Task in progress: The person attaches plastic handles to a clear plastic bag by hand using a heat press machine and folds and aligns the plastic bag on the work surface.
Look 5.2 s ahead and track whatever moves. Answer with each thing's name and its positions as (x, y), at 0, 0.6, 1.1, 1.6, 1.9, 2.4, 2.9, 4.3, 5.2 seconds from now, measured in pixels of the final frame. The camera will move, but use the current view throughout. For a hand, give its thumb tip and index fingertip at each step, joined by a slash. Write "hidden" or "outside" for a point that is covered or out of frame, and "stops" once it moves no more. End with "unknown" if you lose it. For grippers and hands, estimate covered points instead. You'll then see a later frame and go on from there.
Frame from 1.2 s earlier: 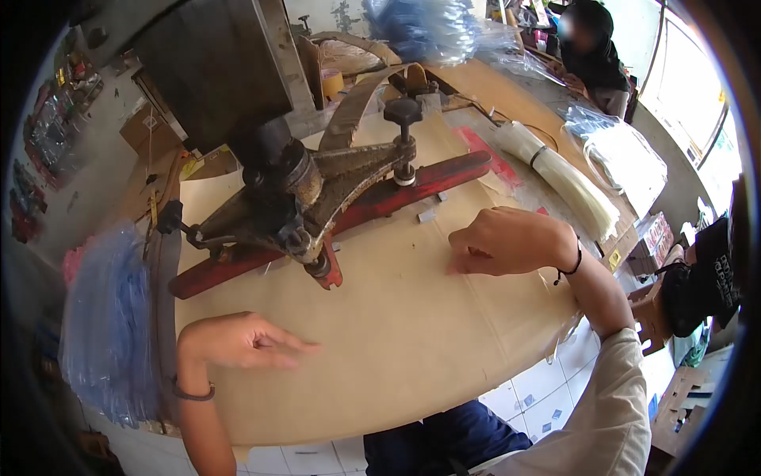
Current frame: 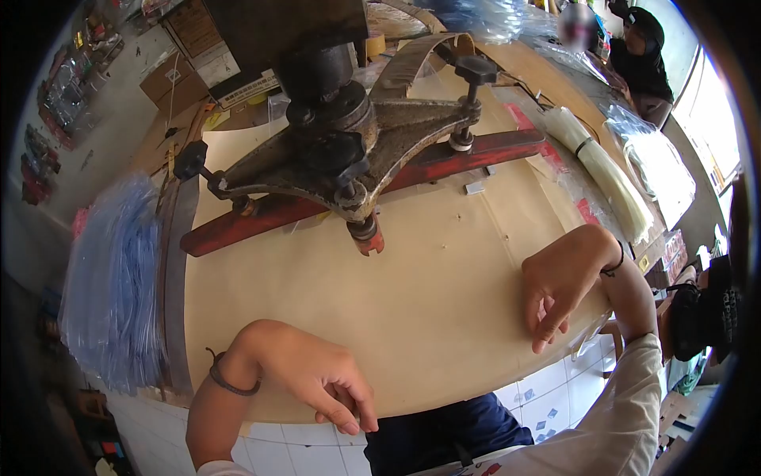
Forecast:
clear plastic handle strip: hidden hidden hidden hidden hidden hidden hidden (410, 284) (383, 261)
left hand: (349, 431)/(369, 429) (358, 424)/(377, 427) (365, 423)/(380, 425) (368, 422)/(382, 424) (363, 416)/(381, 421) (374, 411)/(382, 420) (373, 412)/(385, 419) (347, 304)/(359, 297) (328, 261)/(331, 251)
right hand: (537, 351)/(546, 345) (526, 344)/(534, 343) (523, 341)/(537, 336) (520, 326)/(527, 329) (560, 238)/(553, 247) (610, 118)/(606, 122) (592, 147)/(592, 141) (480, 276)/(472, 279) (463, 256)/(450, 248)

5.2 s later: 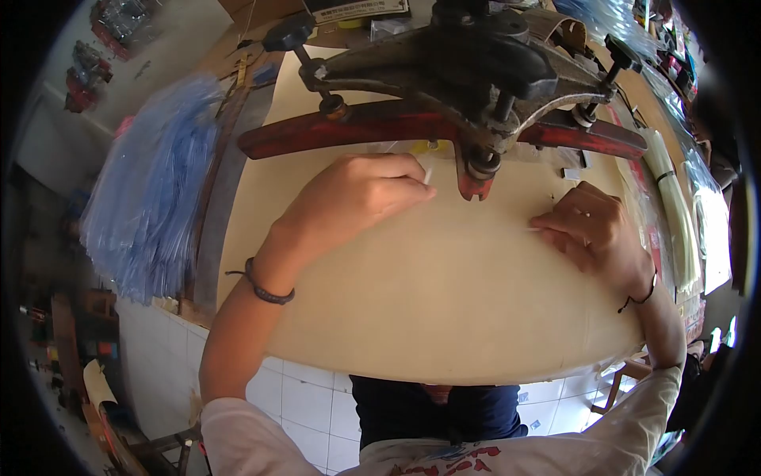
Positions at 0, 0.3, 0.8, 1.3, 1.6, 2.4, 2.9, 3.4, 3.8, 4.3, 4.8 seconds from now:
clear plastic handle strip: (477, 217) (480, 209) (481, 205) (482, 206) (482, 208) (481, 209) (483, 208) (496, 191) (500, 200) (496, 205) (502, 196)
left hand: (418, 199)/(425, 190) (415, 187)/(437, 176) (411, 183)/(427, 171) (420, 179)/(427, 169) (422, 182)/(427, 172) (423, 178)/(430, 166) (420, 177)/(428, 167) (432, 183)/(429, 155) (412, 197)/(422, 163) (409, 199)/(418, 161) (412, 197)/(425, 151)
right hand: (551, 237)/(543, 225) (551, 239)/(543, 226) (550, 240)/(540, 224) (551, 235)/(541, 222) (551, 239)/(541, 224) (552, 238)/(542, 224) (552, 238)/(542, 222) (572, 211)/(552, 192) (562, 200)/(557, 183) (562, 208)/(555, 193) (565, 199)/(564, 186)

